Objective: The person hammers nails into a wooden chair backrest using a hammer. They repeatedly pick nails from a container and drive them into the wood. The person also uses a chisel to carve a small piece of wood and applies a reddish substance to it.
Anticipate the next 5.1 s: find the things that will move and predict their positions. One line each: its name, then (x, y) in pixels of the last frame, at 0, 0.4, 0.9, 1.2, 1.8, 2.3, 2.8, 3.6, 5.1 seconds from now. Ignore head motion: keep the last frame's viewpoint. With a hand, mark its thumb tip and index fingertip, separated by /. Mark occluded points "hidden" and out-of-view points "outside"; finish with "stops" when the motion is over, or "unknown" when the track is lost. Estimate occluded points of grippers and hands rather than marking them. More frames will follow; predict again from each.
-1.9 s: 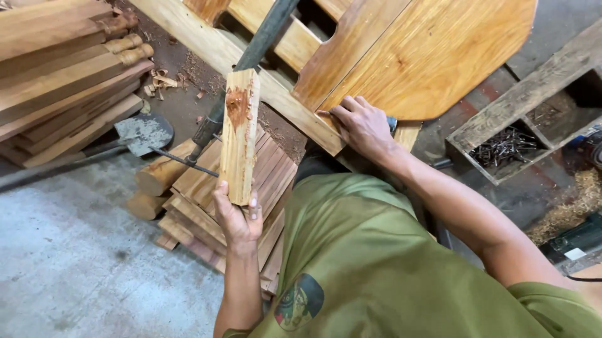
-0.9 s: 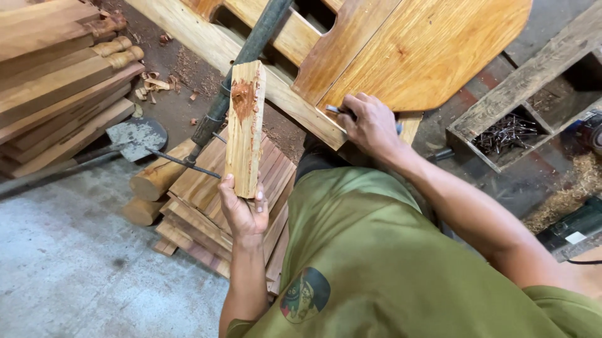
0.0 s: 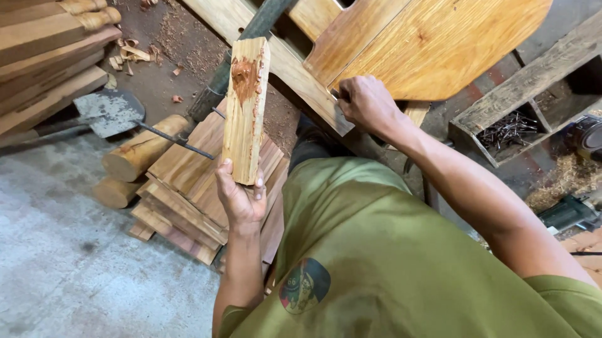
small wood block with reddish putty: (245, 111) (246, 110) (249, 110) (255, 108) (294, 123) (295, 132) (451, 142) (543, 199) (539, 189)
blue-handled chisel: (365, 115) (375, 132) (382, 141) (391, 139) (395, 115) (405, 115) (470, 177) (505, 238) (480, 213)
left hand: (229, 160)/(238, 155) (229, 160)/(238, 154) (232, 160)/(239, 153) (236, 159)/(242, 152) (265, 169)/(272, 162) (267, 177)/(273, 169) (406, 164)/(406, 168) (521, 196)/(518, 193) (550, 93)/(547, 94)
right hand: (340, 103)/(345, 103) (353, 117)/(356, 117) (364, 128)/(368, 127) (375, 133)/(379, 128) (375, 119)/(372, 114) (384, 121)/(381, 118) (482, 179)/(481, 175) (524, 237)/(521, 236) (446, 192)/(455, 190)

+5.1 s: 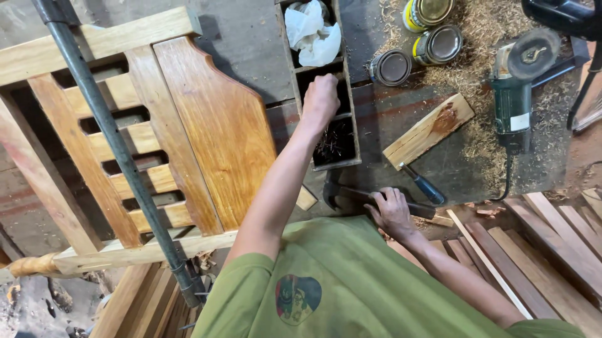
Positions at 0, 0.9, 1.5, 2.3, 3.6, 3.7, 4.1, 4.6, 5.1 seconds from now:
claw hammer with wooden handle: (369, 200) (369, 200) (369, 200) (369, 200) (369, 200) (369, 200) (372, 207) (341, 229) (249, 173)
left hand: (329, 94)/(333, 92) (328, 89)/(334, 79) (328, 108)/(325, 107) (323, 93)/(324, 88) (327, 111)/(324, 113) (327, 101)/(328, 105) (333, 91)/(338, 94) (233, 149)/(242, 137) (81, 136)/(82, 125)
right hand: (365, 205)/(372, 196) (369, 206)/(371, 190) (368, 207)/(371, 189) (367, 204)/(371, 190) (366, 205)/(370, 189) (365, 205)/(371, 189) (361, 208)/(373, 194) (346, 250)/(352, 242) (247, 223)/(261, 234)

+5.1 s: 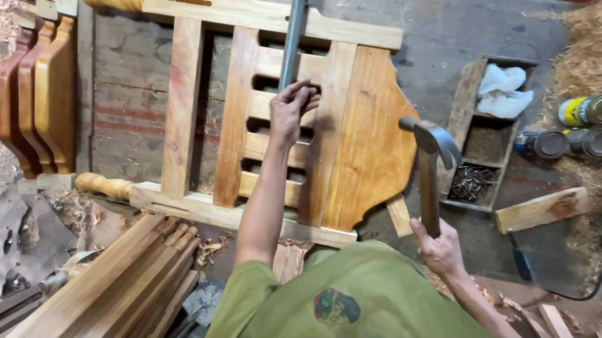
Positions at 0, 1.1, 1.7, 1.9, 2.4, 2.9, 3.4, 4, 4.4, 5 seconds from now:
claw hammer with wooden handle: (430, 178) (431, 159) (469, 285) (480, 277) (470, 273) (466, 271) (465, 270) (465, 268) (467, 267) (472, 267)
left hand: (306, 89)/(309, 81) (335, 93)/(334, 86) (473, 161)/(472, 161) (482, 151)/(480, 148) (480, 144)/(476, 149) (523, 127)/(522, 126) (515, 133)/(505, 125) (505, 135)/(496, 126) (501, 133)/(517, 124) (473, 137)/(473, 137)
right hand: (413, 222)/(420, 238) (402, 190)/(404, 197) (477, 316)/(487, 322) (492, 307)/(504, 309) (490, 303)/(500, 303) (480, 300)/(492, 303) (485, 302)/(493, 304) (482, 299)/(490, 299) stops

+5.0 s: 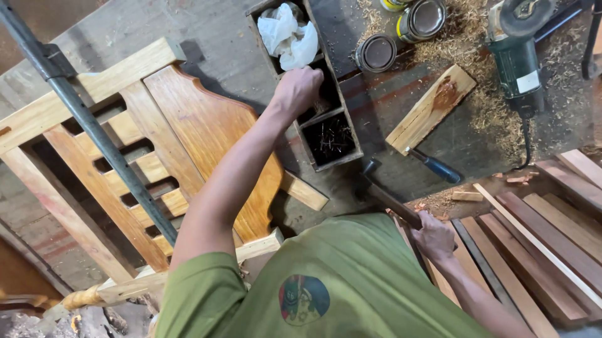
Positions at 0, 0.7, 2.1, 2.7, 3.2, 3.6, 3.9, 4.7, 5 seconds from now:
claw hammer with wooden handle: (392, 202) (391, 202) (387, 201) (387, 199) (386, 199) (385, 200) (387, 198) (356, 298) (339, 337)
small metal nail: hidden hidden hidden hidden hidden (314, 112) (309, 125) (299, 280) outside
left hand: (312, 87)/(312, 87) (306, 88)/(306, 92) (279, 100)/(273, 101) (288, 130)/(286, 124) (315, 98)/(318, 105) (323, 109)/(319, 114) (308, 130)/(306, 117) (299, 291)/(300, 274) outside
right hand: (409, 229)/(419, 222) (402, 222)/(420, 220) (406, 228)/(417, 222) (410, 227)/(414, 216) (404, 225)/(416, 220) (399, 226)/(414, 223) (398, 226)/(411, 220) (331, 307)/(341, 318) outside

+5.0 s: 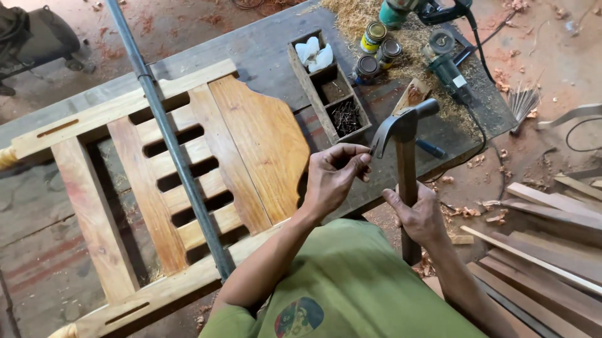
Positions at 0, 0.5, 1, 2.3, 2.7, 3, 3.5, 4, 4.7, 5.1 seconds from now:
claw hammer with wooden handle: (406, 167) (405, 180) (414, 185) (408, 172) (403, 171) (399, 171) (401, 171) (398, 172) (394, 174) (392, 175)
small metal nail: (372, 152) (365, 167) (362, 177) (362, 160) (357, 157) (354, 156) (350, 159) (351, 165) (347, 163) (344, 161)
left hand: (368, 155)/(369, 152) (360, 171)/(362, 168) (360, 179)/(363, 178) (359, 163)/(360, 159) (355, 161)/(354, 154) (350, 161)/(351, 155) (347, 163)/(347, 157) (346, 168)/(347, 163) (339, 165)/(343, 163) (338, 164)/(342, 159)
right hand: (385, 189)/(396, 203) (390, 204)/(402, 218) (417, 198)/(424, 199) (393, 198)/(408, 207) (389, 196)/(404, 206) (384, 198)/(401, 209) (391, 191)/(403, 200) (390, 195)/(399, 200) (387, 199)/(399, 207) (389, 201)/(402, 211)

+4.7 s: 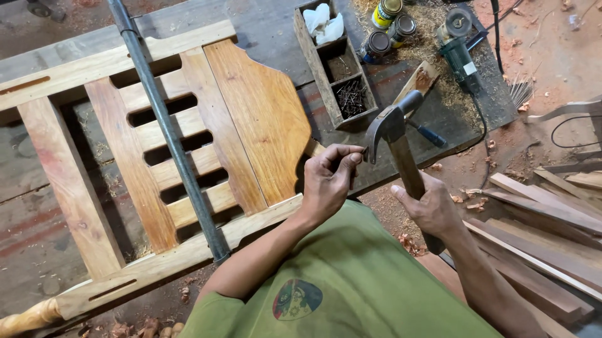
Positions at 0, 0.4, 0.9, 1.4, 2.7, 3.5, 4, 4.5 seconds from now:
claw hammer with wooden handle: (405, 164) (405, 165) (431, 164) (372, 116) (273, 75) (267, 79) (262, 79) (253, 75)
small metal nail: (365, 151) (362, 149) (334, 142) (292, 143) (175, 37) stops
left hand: (356, 153)/(360, 151) (354, 152)/(359, 147) (330, 145)/(334, 147) (286, 147)/(292, 141) (173, 38)/(174, 35) stops
right hand: (396, 190)/(408, 199) (398, 192)/(412, 204) (406, 198)/(415, 200) (354, 139)/(358, 119) (274, 108)/(283, 115) (268, 115)/(278, 120) (265, 115)/(277, 121) (258, 107)/(265, 108)

